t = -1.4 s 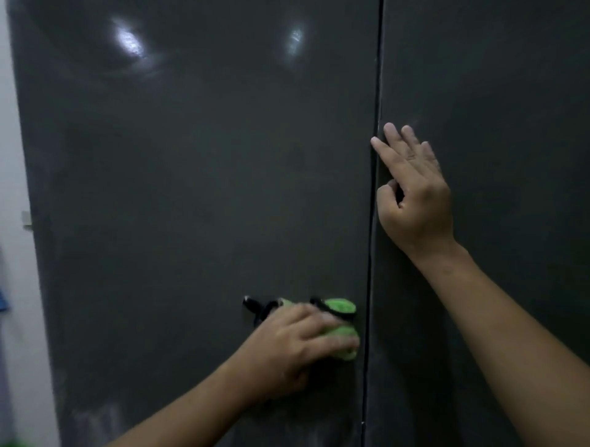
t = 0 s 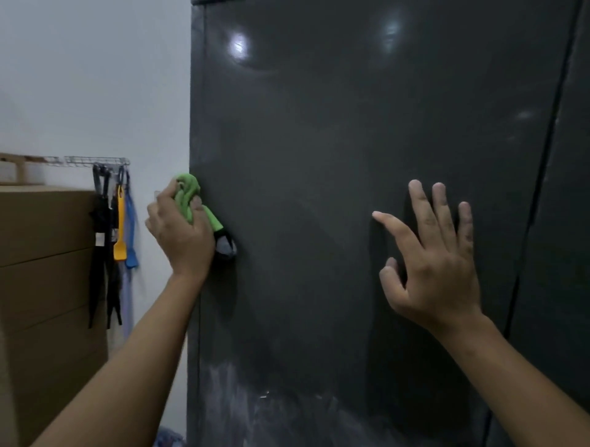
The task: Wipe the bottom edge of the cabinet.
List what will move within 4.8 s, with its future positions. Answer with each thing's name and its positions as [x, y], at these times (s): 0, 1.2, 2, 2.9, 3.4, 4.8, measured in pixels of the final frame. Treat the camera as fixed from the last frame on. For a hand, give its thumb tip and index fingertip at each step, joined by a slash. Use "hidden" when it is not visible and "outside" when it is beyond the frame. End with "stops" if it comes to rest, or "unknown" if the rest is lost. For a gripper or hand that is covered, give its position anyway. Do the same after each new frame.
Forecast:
green and black cleaning cloth: [199, 212] [237, 208] [193, 227] [239, 268] [284, 284] outside
left hand: [195, 201]/[177, 187] [233, 216]/[236, 176] [188, 225]/[181, 199] [241, 272]/[237, 239] [287, 294]/[289, 258] outside
right hand: [391, 261]/[385, 210] [382, 266]/[376, 213] [374, 271]/[365, 224] [359, 278]/[356, 226] [365, 272]/[356, 225] [530, 341]/[486, 303]

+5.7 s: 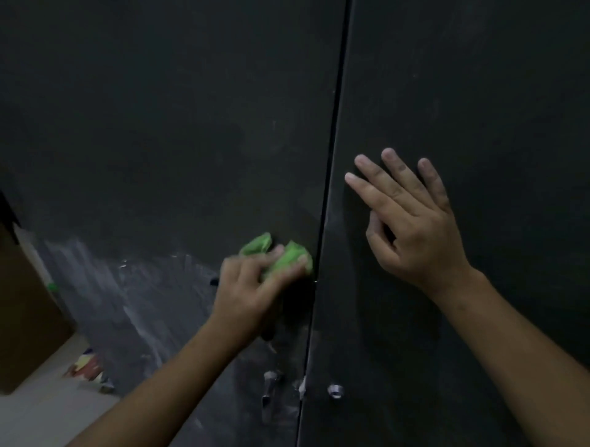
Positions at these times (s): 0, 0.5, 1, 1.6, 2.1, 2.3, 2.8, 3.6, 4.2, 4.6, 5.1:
green and black cleaning cloth: [274, 260] [321, 236] [247, 93] [204, 230] [102, 211] [78, 219] [25, 206] [89, 297] [76, 327] [92, 340] [96, 304]
left hand: [285, 274]/[299, 255] [343, 252]/[359, 229] [250, 113]/[269, 58] [203, 229]/[198, 189] [81, 242]/[78, 199] outside [38, 302]/[53, 256] [64, 307]/[80, 294] [83, 343]/[96, 330] [84, 345]/[102, 329] [88, 346]/[108, 332]
right hand: [378, 207]/[358, 168] [401, 214]/[377, 163] [381, 229]/[364, 168] [251, 288]/[238, 224] [124, 245]/[96, 196] [91, 252]/[55, 216] [45, 228]/[7, 210] [106, 324]/[75, 313] [77, 343]/[73, 338] [98, 354]/[88, 351] [105, 306]/[80, 307]

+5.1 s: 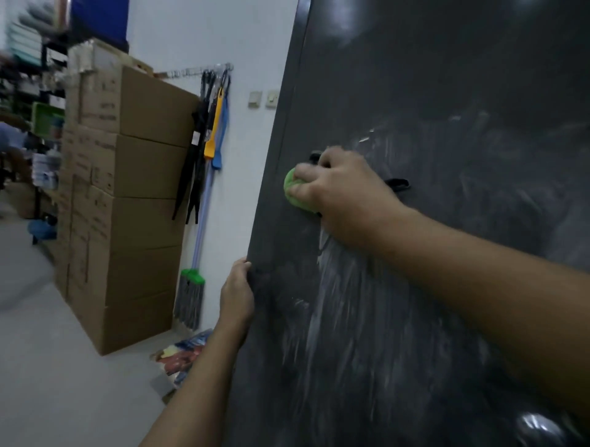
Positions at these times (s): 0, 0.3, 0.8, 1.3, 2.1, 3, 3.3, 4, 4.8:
green and black cleaning cloth: [306, 184] [319, 229] [378, 106] [306, 229] [430, 183] [476, 128] outside outside [514, 285]
left hand: [249, 261]/[267, 261] [272, 229]/[256, 242] [319, 213]/[299, 167] [293, 205]/[292, 209] [441, 163]/[402, 135] [485, 109]/[462, 73] outside outside [511, 293]/[530, 257]
right hand: [315, 189]/[287, 184] [330, 237]/[306, 234] [356, 156]/[360, 93] [304, 247]/[286, 231] outside outside outside outside outside

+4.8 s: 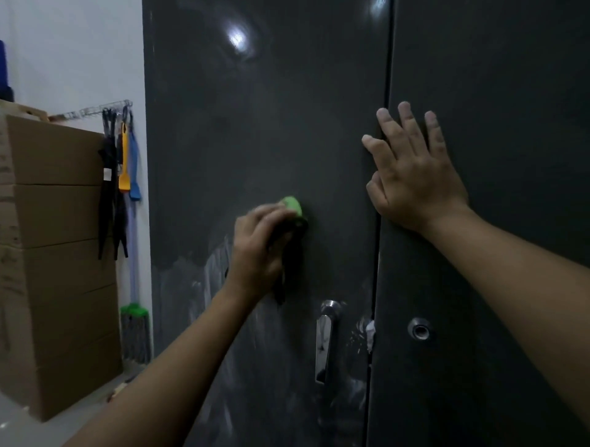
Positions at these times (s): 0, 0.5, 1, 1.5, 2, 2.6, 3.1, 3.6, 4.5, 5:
green and black cleaning cloth: [286, 229] [252, 235] [242, 195] [275, 282] [288, 271] [265, 347] [252, 296] [200, 293] [177, 285] [175, 324]
left hand: [287, 233]/[289, 211] [254, 228]/[243, 215] [240, 186]/[232, 171] [291, 290]/[300, 272] [302, 278]/[308, 255] [288, 366]/[300, 356] [252, 288]/[244, 275] [194, 282]/[189, 273] [163, 274]/[159, 270] [162, 301]/[158, 301]
right hand: [378, 174]/[375, 138] [369, 182]/[368, 144] [351, 219]/[338, 188] [351, 214]/[336, 183] [348, 219]/[333, 188] [340, 239]/[331, 196] [336, 242]/[330, 198] [335, 247]/[330, 201] [321, 270]/[301, 235] [312, 281]/[296, 237]

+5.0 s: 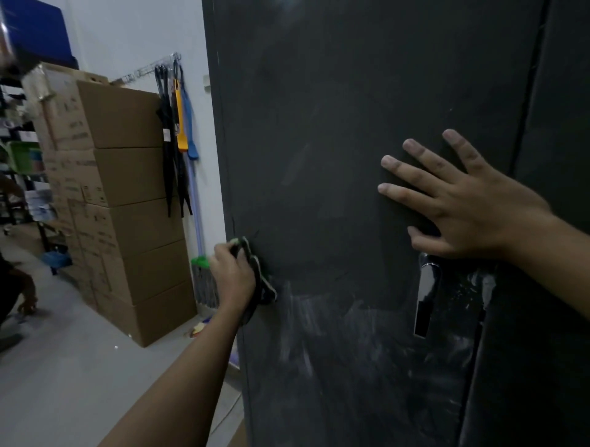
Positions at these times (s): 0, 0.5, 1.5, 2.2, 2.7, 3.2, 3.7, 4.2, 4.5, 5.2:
green and black cleaning cloth: [252, 272] [297, 146] [318, 81] [333, 226] [408, 276] [527, 291] [465, 290] [440, 392] [473, 339] [449, 383]
left hand: [239, 249]/[234, 249] [292, 122]/[285, 112] [315, 55]/[312, 37] [340, 244]/[370, 236] [391, 245]/[394, 209] [397, 291]/[408, 244] [400, 291]/[381, 239] [369, 309]/[380, 252] [378, 310]/[379, 252] [365, 310]/[379, 252]
right hand: [410, 225]/[389, 176] [412, 227]/[388, 181] [432, 207]/[415, 172] [438, 204]/[422, 169] [393, 292]/[414, 197] [530, 327]/[528, 256] [482, 308]/[454, 270] [465, 423]/[420, 382] [495, 352]/[461, 318] [467, 401]/[432, 369]

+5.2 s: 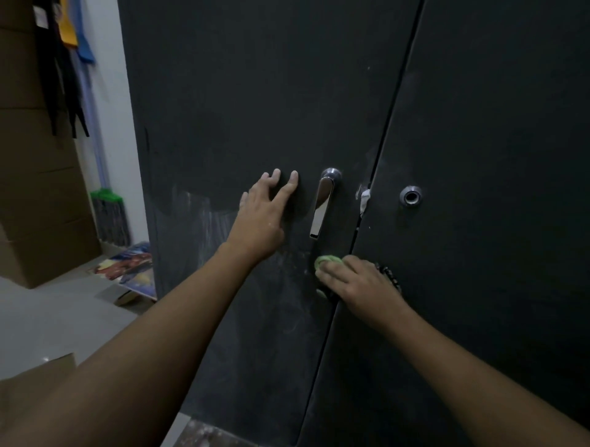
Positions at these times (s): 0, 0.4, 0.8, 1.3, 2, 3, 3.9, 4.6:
green and black cleaning cloth: [332, 275] [319, 248] [286, 265] [289, 228] [258, 244] [284, 238] [165, 218] [174, 203]
left hand: [275, 220]/[291, 171] [257, 223]/[288, 172] [263, 228]/[285, 177] [256, 218]/[282, 178] [266, 243]/[250, 224] [296, 253]/[309, 238] [160, 204]/[145, 207] [171, 194]/[156, 180]
right hand: [342, 286]/[321, 266] [315, 267]/[323, 237] [284, 282]/[282, 254] [292, 246]/[298, 214] [251, 212]/[237, 197] [305, 155]/[290, 126] [265, 174]/[255, 137] [266, 178]/[257, 145]

